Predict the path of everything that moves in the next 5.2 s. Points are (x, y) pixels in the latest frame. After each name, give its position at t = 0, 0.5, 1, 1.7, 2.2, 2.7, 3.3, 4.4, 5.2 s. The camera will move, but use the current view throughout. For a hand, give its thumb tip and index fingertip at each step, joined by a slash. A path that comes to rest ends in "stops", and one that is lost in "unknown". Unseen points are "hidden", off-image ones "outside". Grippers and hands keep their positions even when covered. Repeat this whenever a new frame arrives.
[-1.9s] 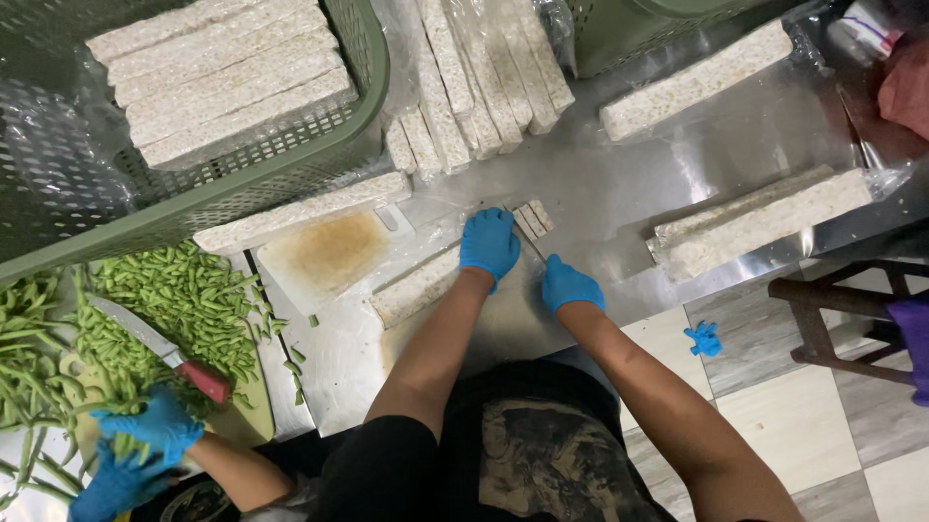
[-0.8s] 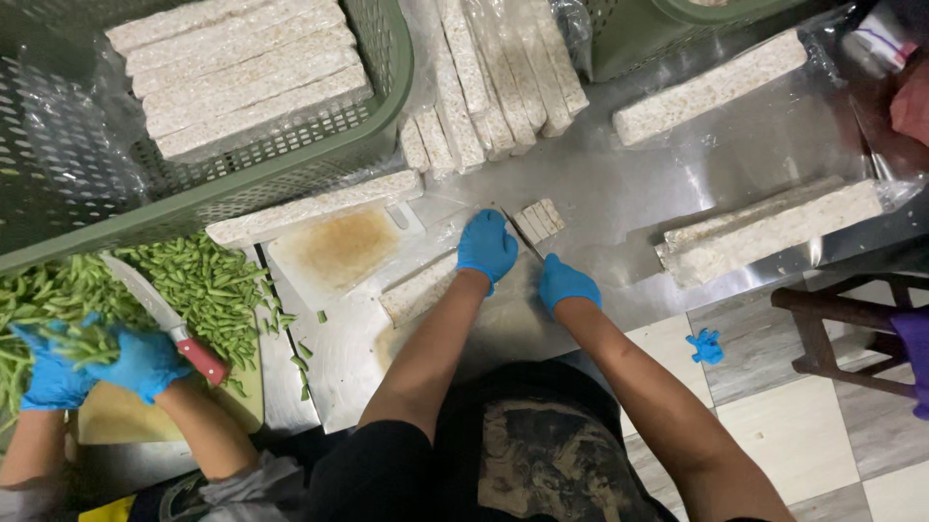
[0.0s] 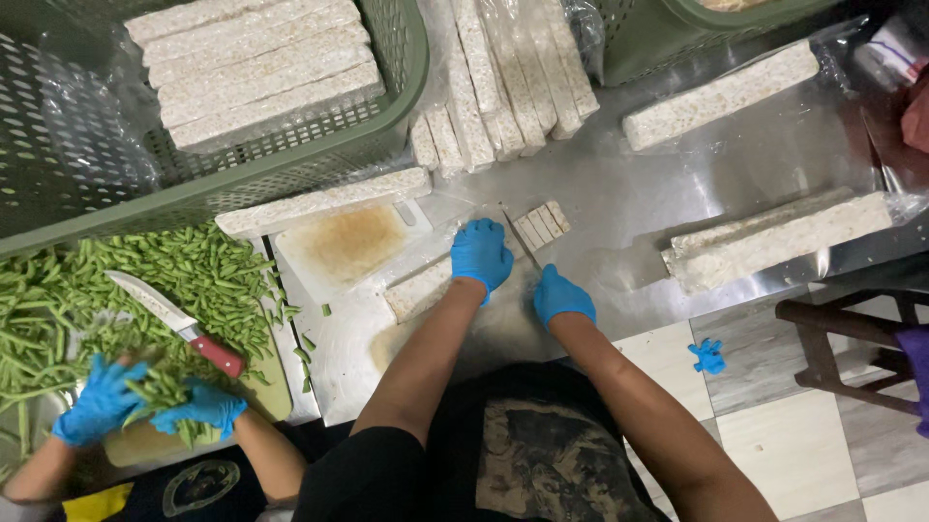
long white tempeh block: (473, 261) (475, 259) (475, 257) (476, 259) (474, 258) (475, 261) (475, 260) (479, 256) (503, 246)
steel knife with gray handle: (528, 251) (522, 262) (512, 258) (501, 263) (497, 259) (491, 276) (484, 269) (480, 279) (495, 268)
left hand: (505, 250)/(499, 234) (500, 248)/(494, 233) (492, 255)/(488, 242) (477, 260)/(476, 249) (475, 256)/(472, 244) (472, 261)/(467, 249) (464, 277)/(460, 258) (460, 272)/(452, 257) (477, 268)/(469, 255)
right hand: (541, 287)/(549, 280) (537, 286)/(540, 280) (530, 291)/(534, 284) (520, 297)/(524, 290) (515, 293)/(520, 286) (506, 300)/(511, 294) (502, 304)/(506, 296) (493, 303)/(498, 297) (520, 298)/(519, 289)

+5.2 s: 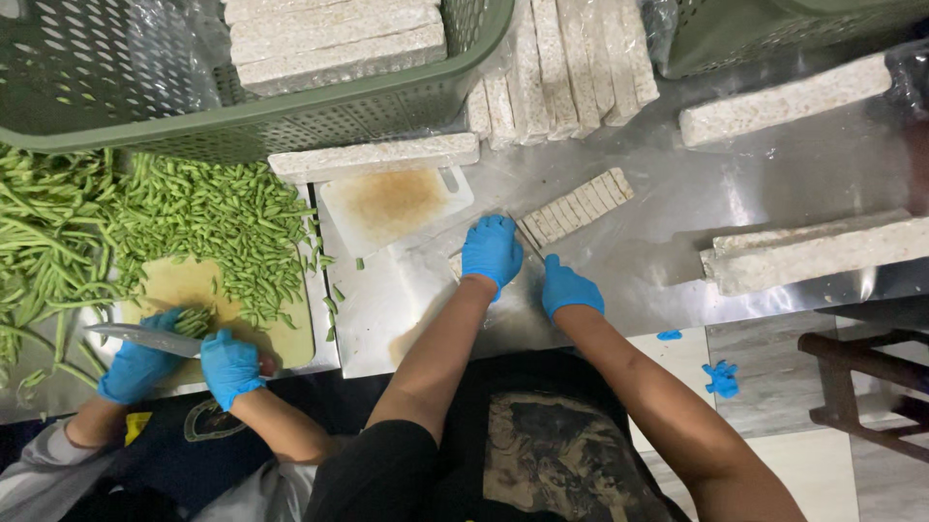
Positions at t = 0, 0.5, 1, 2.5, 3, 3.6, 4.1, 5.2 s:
steel knife with gray handle: (533, 246) (530, 255) (523, 253) (503, 259) (500, 254) (491, 269) (486, 267) (475, 269)
left hand: (514, 244)/(508, 231) (513, 246)/(509, 232) (507, 250)/(501, 232) (489, 258)/(481, 243) (479, 257)/(474, 247) (477, 264)/(474, 250) (469, 260)/(465, 249) (459, 270)/(445, 265)
right hand: (555, 278)/(553, 271) (543, 281)/(547, 275) (542, 287)/(542, 278) (519, 292)/(523, 286) (519, 292)/(521, 283) (509, 300)/(512, 291) (508, 305)/(512, 294) (496, 299)/(501, 287)

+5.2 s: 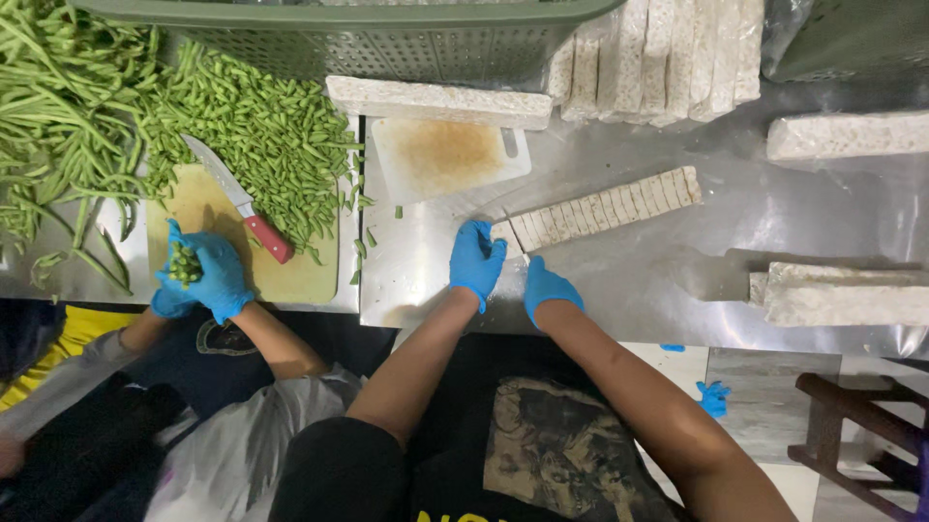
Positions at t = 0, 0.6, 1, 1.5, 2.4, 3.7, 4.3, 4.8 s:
long white tempeh block: (594, 213) (597, 210) (596, 211) (599, 209) (621, 201) outside hidden hidden
steel knife with gray handle: (520, 244) (516, 248) (513, 247) (566, 277) (678, 244) stops
clear plastic wrapper: (598, 238) (598, 238) (598, 238) (598, 238) (621, 218) outside (756, 187) hidden
left hand: (502, 241)/(489, 233) (503, 242)/(491, 235) (501, 242)/(491, 235) (506, 235)/(494, 231) (508, 231)/(515, 225) outside (751, 279)/(756, 265) (669, 265)/(638, 251)
right hand: (534, 278)/(540, 267) (531, 289)/(534, 280) (527, 277)/(531, 279) (590, 303)/(593, 290) (726, 177)/(721, 156) outside (759, 251)/(751, 212) unknown

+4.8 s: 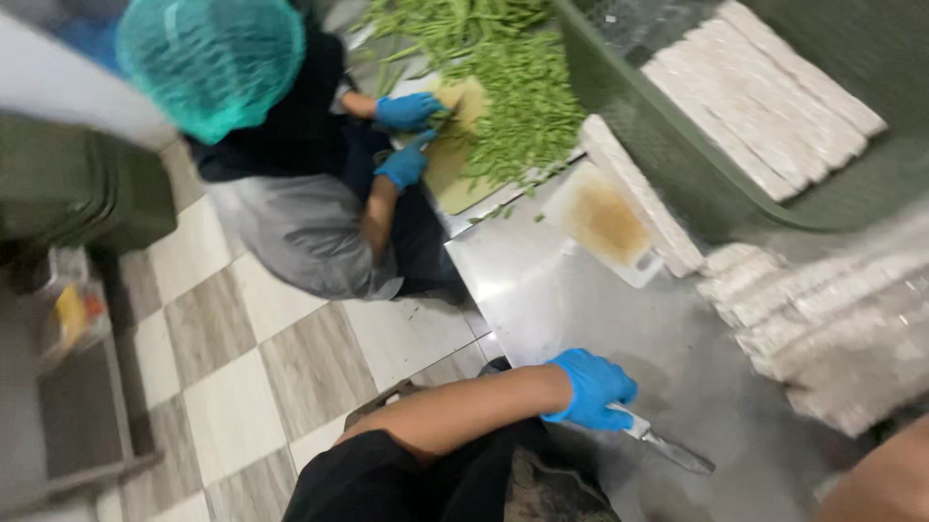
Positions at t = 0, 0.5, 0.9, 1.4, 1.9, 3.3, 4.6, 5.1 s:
steel knife with gray handle: (653, 438) (604, 398) (650, 402) (646, 420) (679, 411) (700, 471) stops
long white tempeh block: (640, 194) (640, 194) (640, 194) (635, 198) (607, 233) (591, 344) (599, 353) (611, 374)
clear plastic wrapper: (640, 194) (640, 194) (640, 194) (635, 198) (607, 233) (591, 344) (602, 356) (610, 373)
left hand: (629, 427)/(623, 402) outside outside (639, 230)/(660, 195) (595, 251)/(623, 217) (581, 337)/(579, 333) (597, 332)/(597, 327) (608, 350)/(603, 352)

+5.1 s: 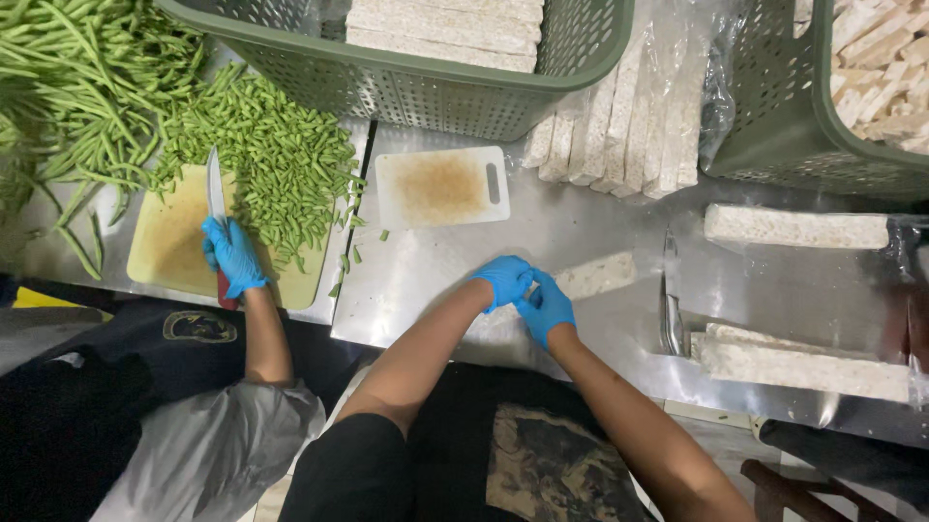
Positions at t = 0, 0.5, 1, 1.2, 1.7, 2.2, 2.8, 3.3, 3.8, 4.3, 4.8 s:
long white tempeh block: (549, 287) (553, 281) (540, 249) (537, 251) (537, 259) (524, 276) (550, 288) (534, 285) (530, 286) (526, 285) (518, 284)
clear plastic wrapper: (549, 287) (558, 276) (547, 251) (539, 259) (538, 272) (527, 287) (553, 286) (538, 290) (533, 286) (533, 283) (519, 275)
left hand: (535, 274)/(530, 278) (531, 229)/(524, 240) (504, 302)/(508, 278) (472, 288)/(483, 275) (463, 277)/(464, 258) (419, 262)/(414, 251) (533, 308)/(541, 270) (502, 333)/(506, 259) (461, 320)/(448, 252) (566, 298)/(567, 254) (565, 319)/(571, 262)
right hand: (517, 303)/(530, 272) (495, 337)/(504, 337) (566, 293)/(559, 262) (583, 295)/(580, 292) (581, 303)/(585, 297) (613, 306)/(619, 307) (608, 299)/(616, 296) (609, 335)/(649, 290) (581, 334)/(581, 297) (601, 312)/(625, 276) (642, 315)/(664, 299)

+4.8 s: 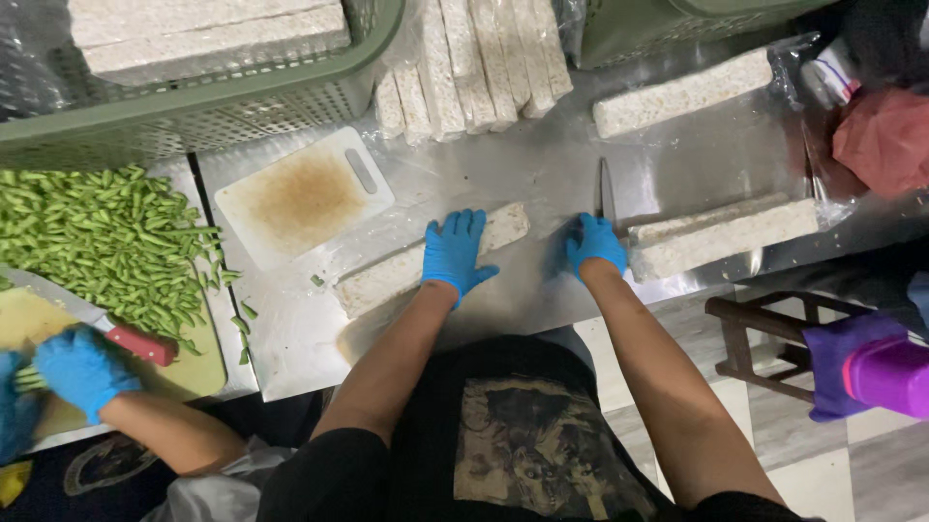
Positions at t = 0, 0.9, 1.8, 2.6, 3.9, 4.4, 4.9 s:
steel knife with gray handle: (604, 203) (604, 203) (604, 203) (583, 240) (519, 237) (509, 248) (503, 251)
left hand: (494, 272)/(479, 212) (491, 271)/(478, 211) (495, 271)/(468, 219) (510, 265)/(493, 206) (486, 240)/(484, 219) (487, 242)/(481, 221) (475, 244)/(471, 226)
right hand: (566, 236)/(582, 211) (118, 455)/(42, 432) (586, 239)/(595, 203) (576, 261)/(580, 254) (525, 276)/(528, 271) (518, 283)/(521, 278) (511, 288)/(515, 280)

